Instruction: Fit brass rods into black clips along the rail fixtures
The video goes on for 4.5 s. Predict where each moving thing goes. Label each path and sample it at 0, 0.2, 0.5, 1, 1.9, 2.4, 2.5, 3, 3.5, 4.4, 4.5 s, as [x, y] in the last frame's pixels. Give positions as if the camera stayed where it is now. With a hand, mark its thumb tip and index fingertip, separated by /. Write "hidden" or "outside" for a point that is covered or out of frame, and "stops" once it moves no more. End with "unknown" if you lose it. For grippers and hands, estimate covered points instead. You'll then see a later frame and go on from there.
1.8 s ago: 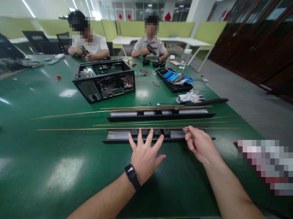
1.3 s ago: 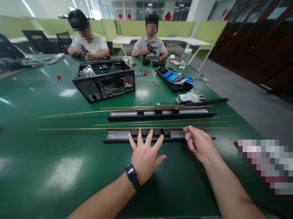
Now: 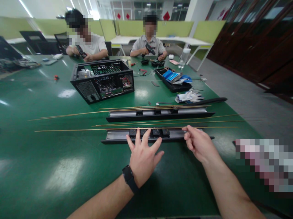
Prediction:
left hand: [162, 151]/[161, 139] [161, 151]/[162, 137] [162, 153]/[161, 136] [161, 154]/[158, 132] [157, 150]/[154, 130] [154, 138]/[152, 126] [154, 138]/[152, 126] stops

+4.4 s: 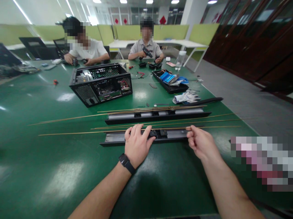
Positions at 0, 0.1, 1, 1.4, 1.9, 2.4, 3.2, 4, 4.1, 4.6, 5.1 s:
left hand: [153, 137]/[151, 127] [153, 137]/[151, 127] [153, 137]/[150, 126] [153, 137]/[150, 127] [153, 137]/[151, 127] [152, 137]/[150, 127] [155, 141]/[149, 132] [155, 143]/[150, 132] stops

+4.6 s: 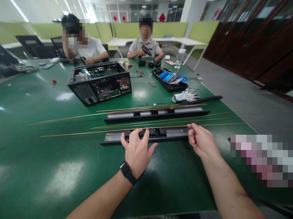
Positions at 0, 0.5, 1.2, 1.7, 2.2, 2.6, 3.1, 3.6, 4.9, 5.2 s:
left hand: [154, 142]/[149, 131] [154, 143]/[148, 130] [154, 143]/[148, 131] [155, 145]/[148, 131] [155, 145]/[148, 131] [155, 141]/[148, 129] [155, 139]/[147, 127] [154, 136]/[147, 127] stops

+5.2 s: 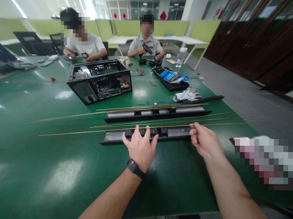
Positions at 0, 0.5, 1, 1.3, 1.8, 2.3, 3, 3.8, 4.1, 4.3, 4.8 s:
long thin brass rod: [142, 128] [146, 128] [138, 129] [136, 129] [136, 129] [135, 129] [137, 128] stops
left hand: [156, 135]/[149, 127] [156, 135]/[149, 127] [155, 135]/[149, 127] [155, 135]/[149, 127] [153, 138]/[150, 128] [150, 141]/[150, 133] [154, 137]/[149, 126] [154, 135]/[151, 126] [153, 135]/[152, 124] [153, 135]/[153, 125] [153, 137]/[153, 130]
right hand: [194, 122]/[192, 125] [196, 122]/[194, 124] [189, 124]/[186, 126] [185, 124]/[182, 126] stops

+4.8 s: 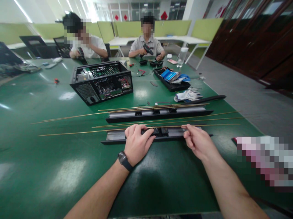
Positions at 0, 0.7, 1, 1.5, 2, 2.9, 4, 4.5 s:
right hand: [186, 124]/[183, 126] [186, 124]/[183, 126] [186, 124]/[183, 126] [189, 123]/[187, 125] [184, 124]/[181, 126] [183, 125]/[181, 126] [189, 124]/[188, 126] [192, 123]/[192, 126]

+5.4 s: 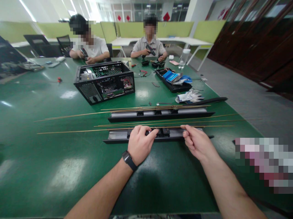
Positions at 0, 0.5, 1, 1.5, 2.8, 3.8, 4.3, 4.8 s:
long thin brass rod: [136, 128] [133, 128] [129, 128] [124, 129] [118, 129] [119, 129] [120, 128] hidden

